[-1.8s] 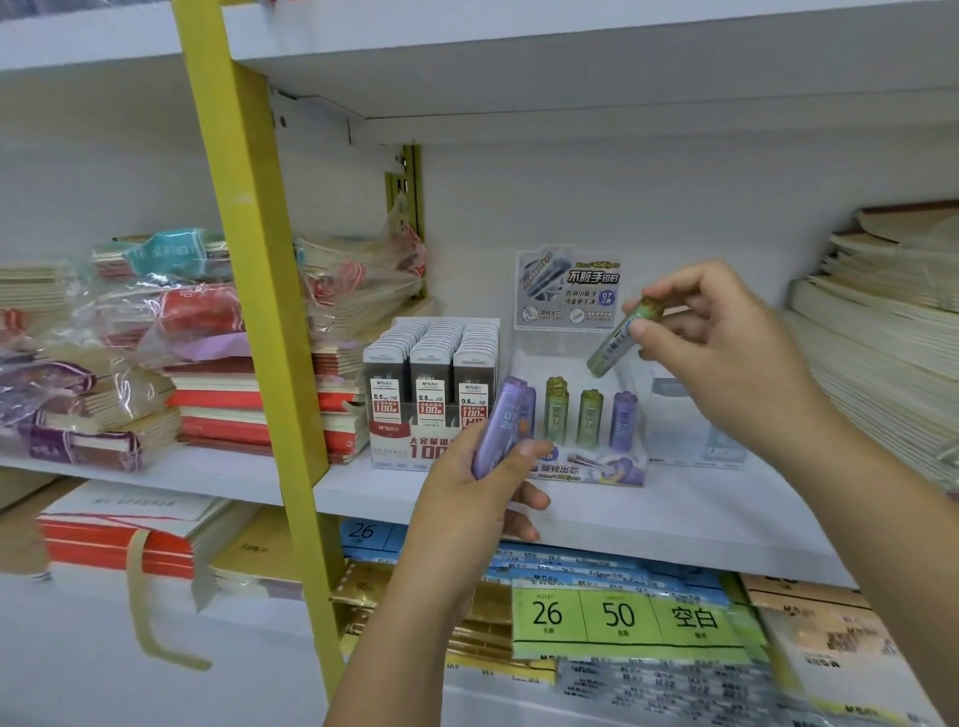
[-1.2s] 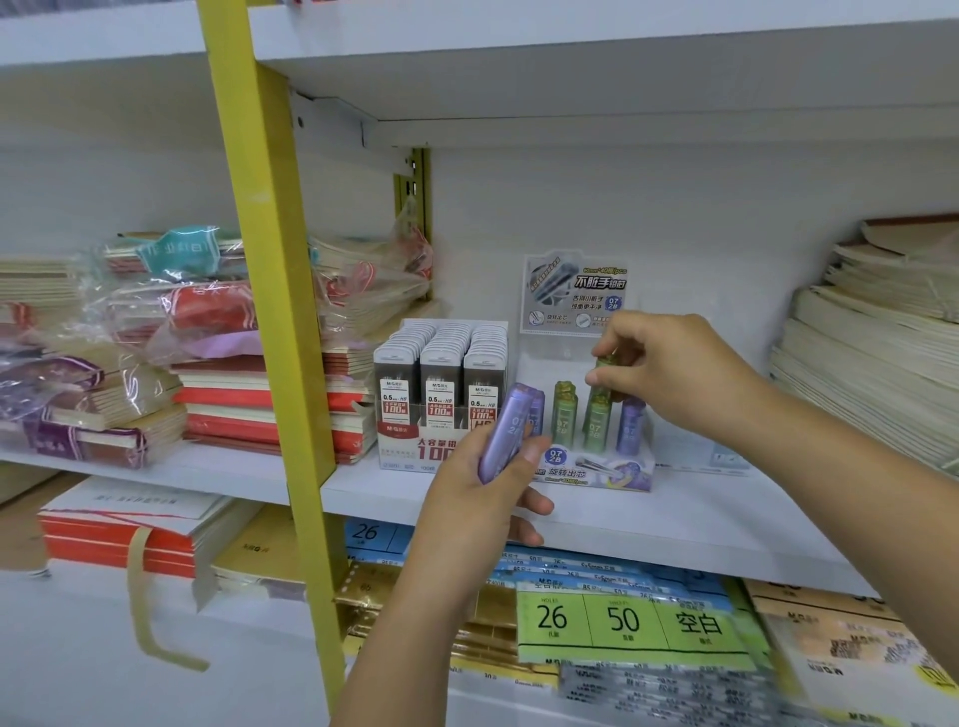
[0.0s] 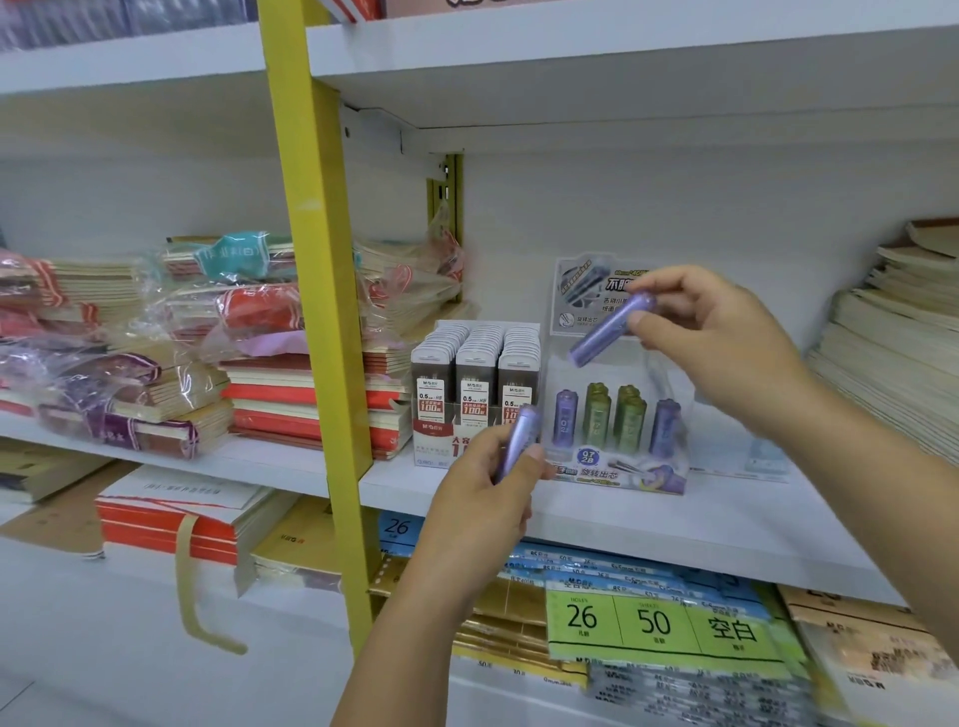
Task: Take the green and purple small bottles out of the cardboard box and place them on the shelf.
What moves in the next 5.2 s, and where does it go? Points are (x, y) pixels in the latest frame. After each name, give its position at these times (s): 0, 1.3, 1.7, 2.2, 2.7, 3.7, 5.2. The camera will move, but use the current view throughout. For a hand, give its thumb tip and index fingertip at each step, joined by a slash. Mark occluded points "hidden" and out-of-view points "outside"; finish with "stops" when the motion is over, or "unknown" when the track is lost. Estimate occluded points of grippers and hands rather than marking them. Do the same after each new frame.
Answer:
small purple bottle: (611, 328) (565, 392) hidden hidden hidden hidden hidden
small purple bottle: (518, 444) (518, 438) (588, 359) (563, 374) (564, 387) hidden hidden
left hand: (535, 444)/(547, 438) (522, 435)/(544, 411) (553, 447)/(556, 425) (568, 481)/(573, 434) (572, 482)/(572, 433) outside outside
right hand: (627, 313)/(625, 289) (577, 346)/(551, 344) (613, 342)/(611, 316) (567, 345)/(560, 336) (560, 368)/(546, 376) outside outside

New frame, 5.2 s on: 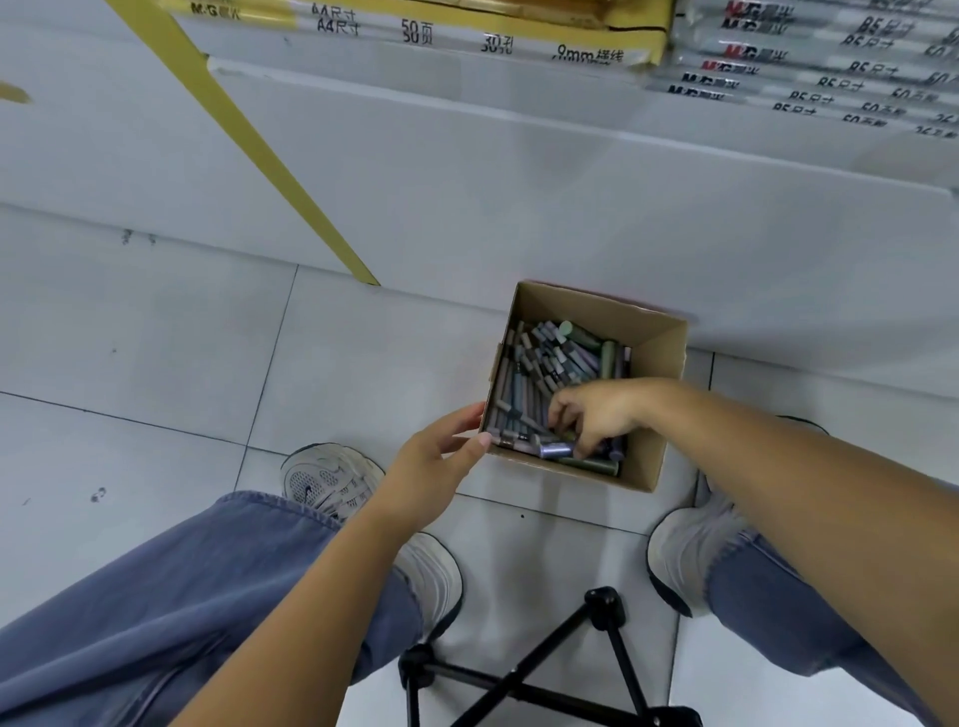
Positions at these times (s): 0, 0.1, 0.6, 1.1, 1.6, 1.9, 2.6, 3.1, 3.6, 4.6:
small purple bottle: (556, 448) (557, 446) (568, 443) (578, 425) (630, 394) (581, 408) (532, 405) (531, 411) (537, 413) (574, 377)
small green bottle: hidden hidden hidden hidden (603, 442) (563, 447) (551, 450) (544, 453) (557, 455) (570, 422)
small green bottle: hidden hidden hidden hidden (594, 392) (558, 399) hidden hidden hidden (549, 367)
left hand: (486, 431)/(498, 398) (486, 430)/(500, 399) (486, 430)/(498, 401) (487, 431)/(500, 403) (503, 419)/(499, 381) (483, 435)/(473, 402) (477, 436)/(487, 412) (479, 435)/(493, 410) (476, 436)/(493, 411) (485, 432)/(483, 405)
right hand: (579, 460)/(550, 425) (582, 463)/(545, 420) (584, 471)/(549, 432) (576, 469)/(557, 452) (579, 404)/(574, 390) (545, 419)/(538, 400) (509, 438)/(525, 426) (514, 441)/(521, 426) (524, 446)/(521, 424) (536, 390)/(529, 374)

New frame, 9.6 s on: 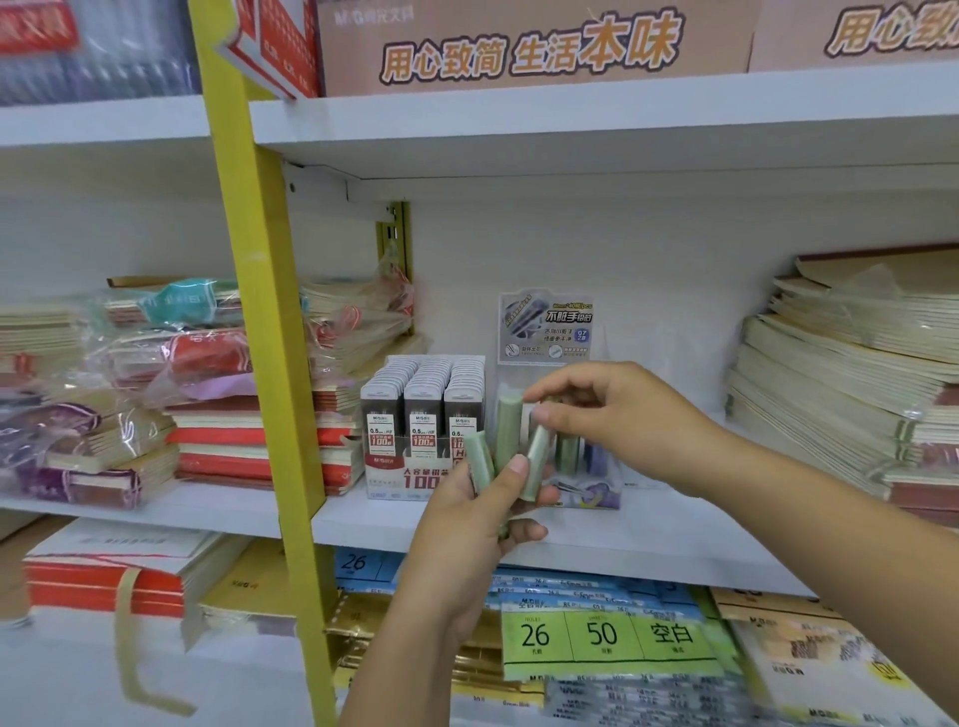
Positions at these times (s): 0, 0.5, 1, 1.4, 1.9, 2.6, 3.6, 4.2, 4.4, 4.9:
small green bottle: (536, 459) (526, 409) (534, 399) (533, 410) stops
small green bottle: (508, 432) (488, 428) (491, 434) (490, 436) (495, 441) (524, 447) (548, 482) (558, 377) (554, 401) (559, 406)
small green bottle: (479, 463) (463, 458) (472, 463) (470, 465) (474, 471) (493, 472) (464, 462) (497, 457) stops
left hand: (524, 459)/(532, 441) (502, 450)/(509, 441) (505, 450)/(507, 447) (505, 455)/(507, 446) (509, 460)/(511, 448) (531, 469)/(541, 482) (505, 458)/(509, 437) (509, 459)/(514, 444) (513, 463)/(521, 452) (513, 462)/(519, 450)
right hand: (530, 409)/(518, 396) (544, 377)/(535, 355) (536, 392)/(525, 379) (533, 402)/(518, 406) (599, 409)/(577, 401) (531, 432)/(512, 399) (536, 481)/(519, 447) (554, 373)/(558, 345) (548, 400)/(547, 375) (550, 398)/(553, 391)

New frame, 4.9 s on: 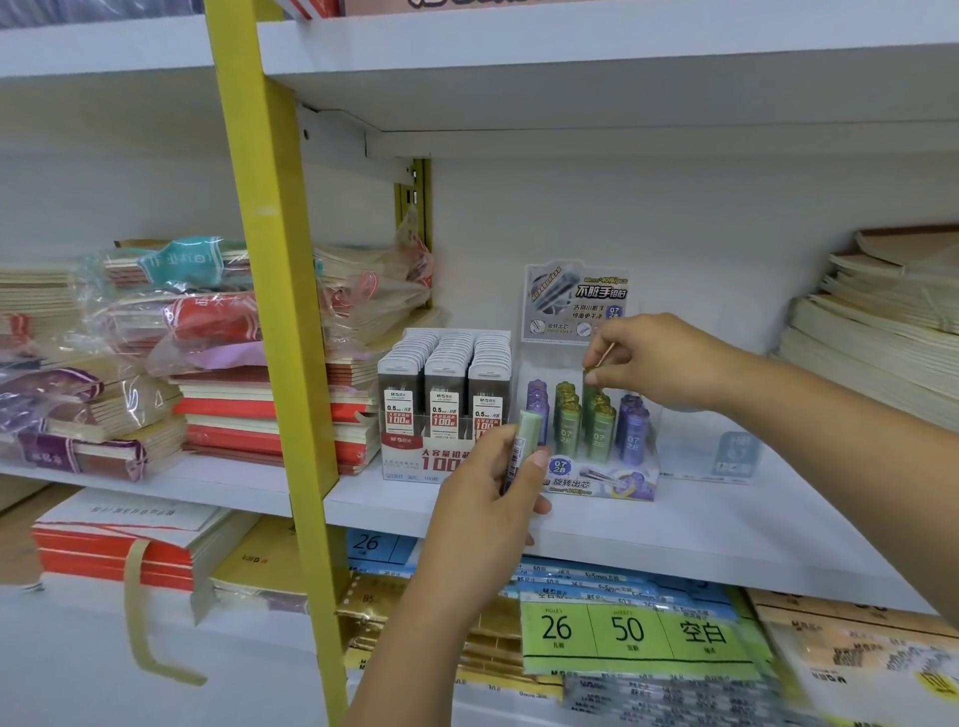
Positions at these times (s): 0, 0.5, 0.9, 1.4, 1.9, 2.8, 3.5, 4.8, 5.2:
small green bottle: (524, 445) (534, 444) (573, 434) (564, 437) (572, 343) (563, 387) hidden hidden hidden
left hand: (543, 447)/(550, 435) (554, 453)/(565, 438) (557, 469)/(548, 434) (544, 443)/(544, 421) (569, 474)/(569, 434) (565, 489)/(568, 442) outside outside outside
right hand: (582, 379)/(585, 371) (586, 353)/(568, 352) (587, 414)/(575, 397) (569, 448)/(540, 408) (575, 334)/(567, 307) (565, 366)/(547, 372) outside outside outside

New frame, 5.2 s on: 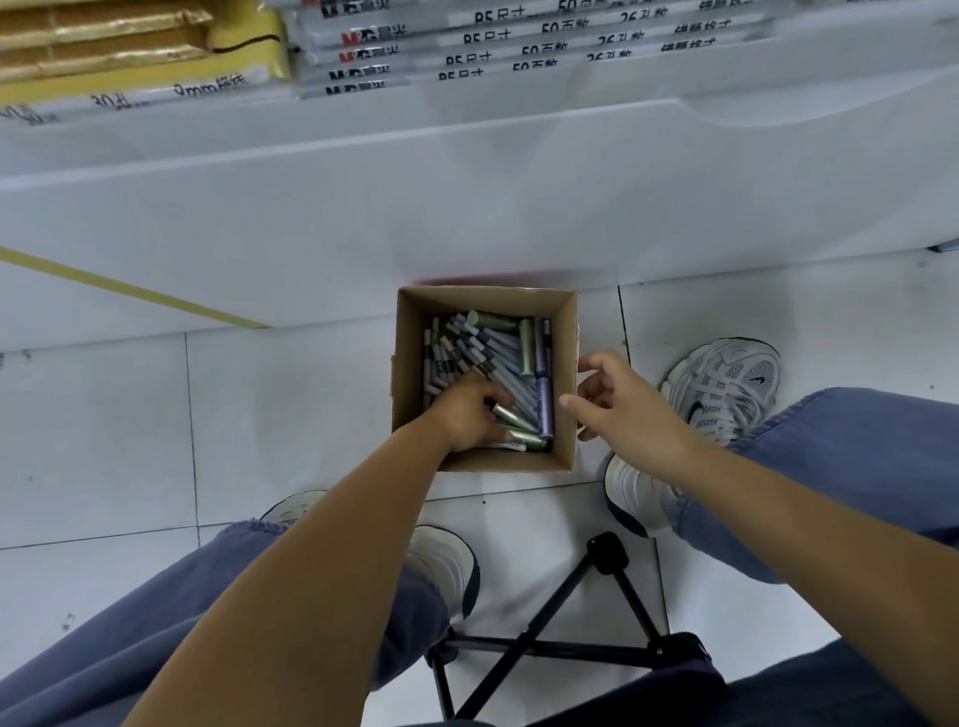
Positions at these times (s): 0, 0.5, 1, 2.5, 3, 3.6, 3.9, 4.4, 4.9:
bunch of small green and purple bottles: (518, 429) (522, 436) (517, 440) (513, 393) (530, 390) (497, 354) (507, 356) (507, 359) (467, 311)
left hand: (509, 438)/(508, 404) (522, 451)/(515, 419) (517, 446)/(516, 423) (515, 418)/(523, 406) (551, 422)/(539, 405) (517, 375)/(513, 370) (540, 365)/(510, 369) (536, 371)/(517, 367) (513, 358)/(510, 334)
right hand: (559, 392)/(569, 365) (559, 395)/(569, 366) (562, 392)/(566, 367) (565, 392)/(567, 367) (563, 392)/(566, 369) (563, 393)/(565, 368) (562, 393)/(565, 370) (561, 392)/(564, 371) (546, 280)/(538, 222)

